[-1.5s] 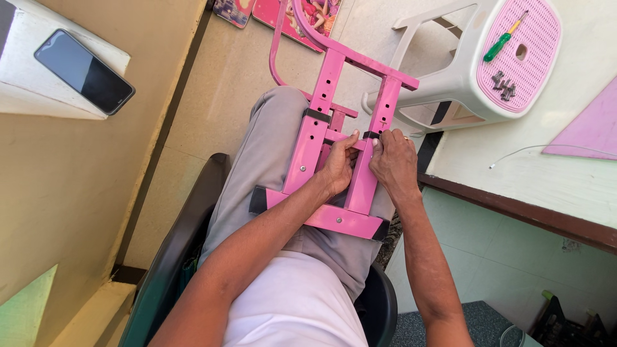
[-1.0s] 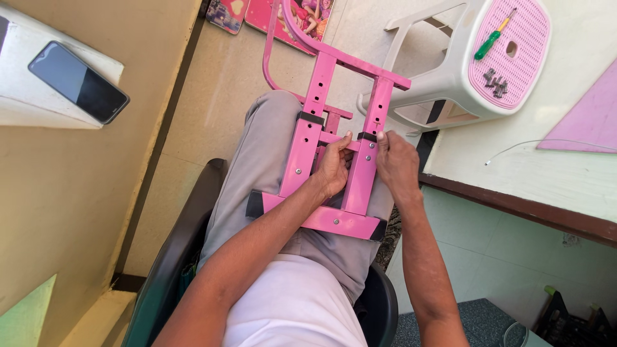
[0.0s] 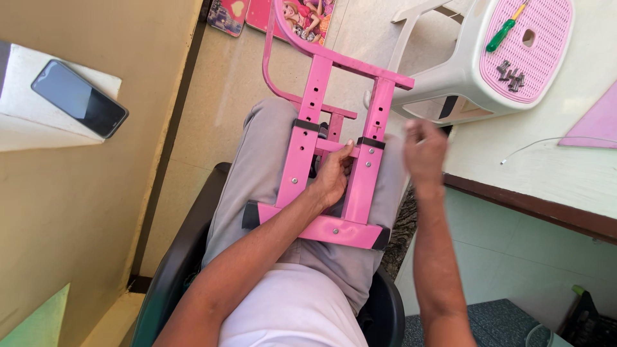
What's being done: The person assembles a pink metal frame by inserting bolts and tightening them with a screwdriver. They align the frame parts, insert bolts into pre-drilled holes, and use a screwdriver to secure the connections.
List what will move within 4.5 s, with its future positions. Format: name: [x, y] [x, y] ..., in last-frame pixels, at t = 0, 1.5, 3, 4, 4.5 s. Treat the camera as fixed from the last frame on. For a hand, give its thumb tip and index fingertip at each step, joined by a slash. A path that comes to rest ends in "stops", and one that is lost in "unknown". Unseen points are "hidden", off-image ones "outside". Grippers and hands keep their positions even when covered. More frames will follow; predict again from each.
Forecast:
green-handled screwdriver: [507, 26] [429, 167] [418, 167] stops
right hand: [410, 127]/[409, 129] [433, 170]/[456, 158] [427, 168]/[447, 156] [427, 168]/[448, 157] [433, 166]/[453, 155]

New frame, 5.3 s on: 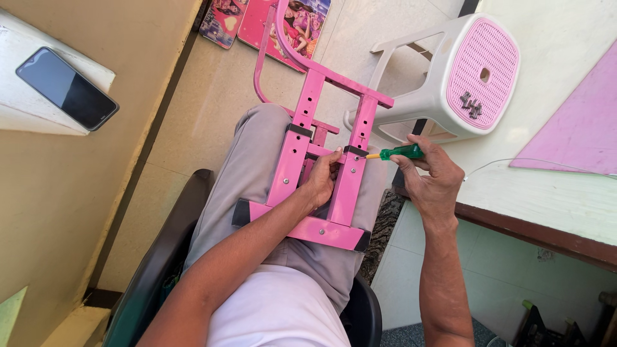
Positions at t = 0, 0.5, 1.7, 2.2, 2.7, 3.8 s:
silver bolt: [357, 158] [355, 159] [356, 162] [367, 164] [371, 167] [363, 166]
right hand: [393, 157]/[408, 137] [404, 155]/[406, 136] [400, 149]/[403, 142] [398, 154]/[409, 138] [406, 168]/[405, 150] [406, 167]/[401, 156]

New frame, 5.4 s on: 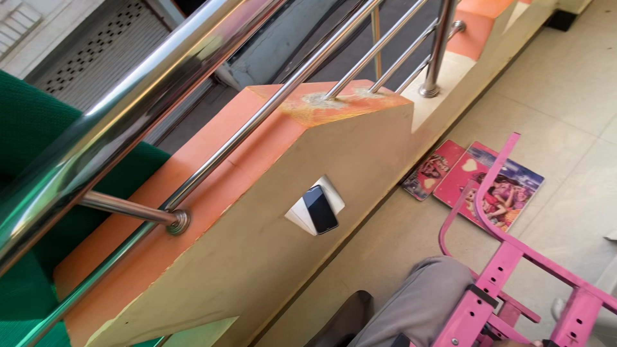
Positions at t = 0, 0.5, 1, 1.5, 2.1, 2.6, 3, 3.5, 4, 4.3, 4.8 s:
pink metal frame: hidden hidden [477, 307] [492, 332] [489, 333] [505, 337] [506, 334] [498, 330] [492, 322] stops
green-handled screwdriver: hidden hidden [565, 337] outside outside outside outside outside outside outside outside
silver bolt: hidden hidden [520, 330] outside outside outside outside outside [544, 345] stops

